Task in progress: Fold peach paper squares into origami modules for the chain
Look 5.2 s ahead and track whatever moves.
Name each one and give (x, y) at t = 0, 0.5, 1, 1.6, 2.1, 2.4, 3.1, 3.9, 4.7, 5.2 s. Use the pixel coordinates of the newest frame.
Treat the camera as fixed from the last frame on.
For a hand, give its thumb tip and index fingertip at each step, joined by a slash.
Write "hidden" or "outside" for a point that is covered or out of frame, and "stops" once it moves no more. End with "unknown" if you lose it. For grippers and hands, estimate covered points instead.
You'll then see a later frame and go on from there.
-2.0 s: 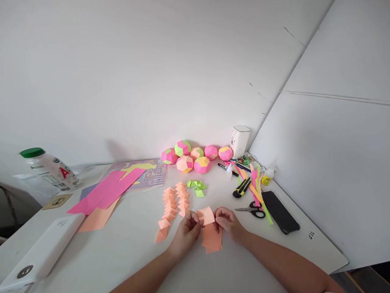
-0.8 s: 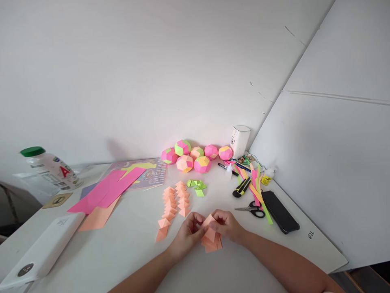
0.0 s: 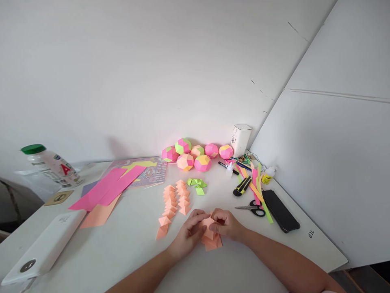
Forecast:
left hand: (206, 226)/(211, 217) (207, 224)/(215, 220) (208, 225)/(212, 231) (208, 226)/(214, 230) (210, 226)/(212, 225) (209, 224)/(209, 221) (209, 221)/(206, 227) (202, 217)/(200, 221) (203, 222)/(199, 227) (202, 217)/(198, 223)
right hand: (210, 227)/(216, 228) (210, 226)/(216, 226) (211, 222)/(213, 222) (211, 221)/(213, 221) (209, 225)/(208, 219) (210, 222)/(207, 220) (211, 222)/(209, 225) (211, 220)/(210, 223) (215, 220)/(219, 221) (211, 220)/(214, 224)

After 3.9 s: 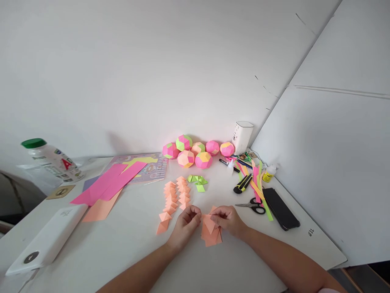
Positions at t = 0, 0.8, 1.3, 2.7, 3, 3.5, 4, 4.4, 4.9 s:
left hand: (202, 214)/(201, 217) (203, 219)/(200, 224) (202, 214)/(199, 219) (205, 218)/(208, 210) (204, 217)/(207, 208) (207, 219)/(209, 212) (208, 218)/(208, 221) stops
right hand: (212, 217)/(210, 220) (215, 217)/(219, 218) (211, 217)/(214, 221) (211, 218)/(207, 210) (211, 219)/(208, 209) (211, 218)/(214, 221) (212, 218)/(213, 214) (211, 217)/(211, 218) (212, 216)/(212, 217)

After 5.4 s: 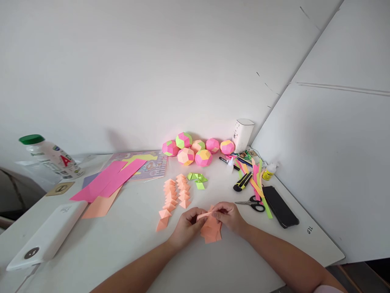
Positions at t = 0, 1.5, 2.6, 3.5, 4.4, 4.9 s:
peach origami paper square: (205, 215) (207, 221) (210, 222) (208, 218) (207, 224) (205, 222)
left hand: (206, 216)/(207, 220) (207, 217)/(203, 225) (208, 218)/(205, 224) (205, 211)/(203, 219) (207, 217)/(208, 211) (205, 216)/(208, 208)
right hand: (212, 213)/(213, 216) (211, 217)/(209, 219) (212, 217)/(213, 220) (217, 205)/(219, 207) (212, 213)/(210, 211) (211, 213)/(210, 210)

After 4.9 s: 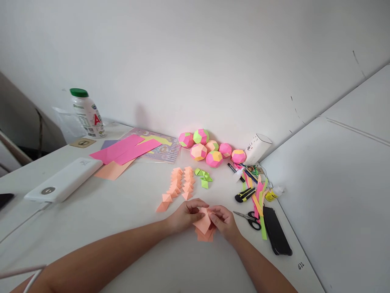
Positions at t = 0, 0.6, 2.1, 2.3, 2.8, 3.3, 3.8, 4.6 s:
peach origami paper square: (203, 221) (203, 224) (205, 216) stops
left hand: (206, 215)/(209, 209) (205, 217)/(209, 213) (207, 213)/(207, 218) (207, 214)/(208, 218) (207, 216)/(209, 218) (205, 217)/(202, 222) (207, 217)/(193, 221) (206, 211)/(201, 212)
right hand: (211, 214)/(209, 212) (209, 216)/(209, 214) (209, 217)/(207, 214) (209, 216)/(208, 213) (209, 216)/(208, 217) (209, 219)/(207, 223) (211, 218)/(211, 223) (212, 214)/(211, 207)

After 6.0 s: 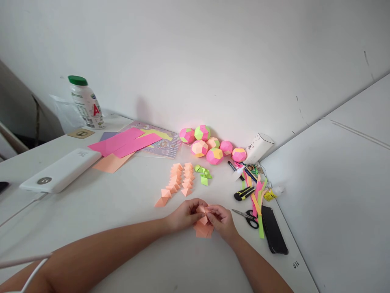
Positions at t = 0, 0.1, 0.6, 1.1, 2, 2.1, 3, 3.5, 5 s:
peach origami paper square: (204, 213) (204, 213) (203, 213) (204, 211) (205, 215) (205, 215) (190, 191) (166, 202) (166, 208)
left hand: (208, 213)/(209, 211) (208, 213)/(209, 211) (207, 212)/(208, 212) (207, 212)/(202, 213) (205, 214)/(202, 219) (206, 214)/(202, 220) (190, 191)/(191, 205) (167, 198)/(162, 211) (169, 200)/(163, 213)
right hand: (208, 214)/(206, 210) (208, 214)/(206, 210) (208, 214)/(205, 212) (208, 215)/(204, 213) (207, 215)/(209, 218) (207, 216)/(209, 219) (196, 199)/(191, 206) (170, 211)/(168, 208) (171, 212)/(167, 212)

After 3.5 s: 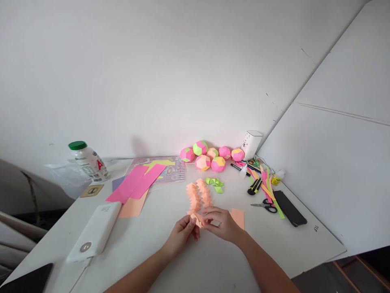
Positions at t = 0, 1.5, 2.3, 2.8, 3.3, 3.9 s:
peach origami paper square: (197, 220) (200, 225) (200, 226) (202, 228) (202, 230) (203, 231)
left hand: (198, 216)/(197, 228) (199, 217)/(198, 230) (202, 223)/(202, 228) (203, 225)/(208, 226) (202, 230)/(209, 227) (205, 231)/(201, 239)
right hand: (204, 225)/(202, 224) (205, 227)/(201, 227) (207, 229)/(201, 234) (204, 230)/(205, 232) (202, 229)/(205, 229) (204, 226)/(206, 233)

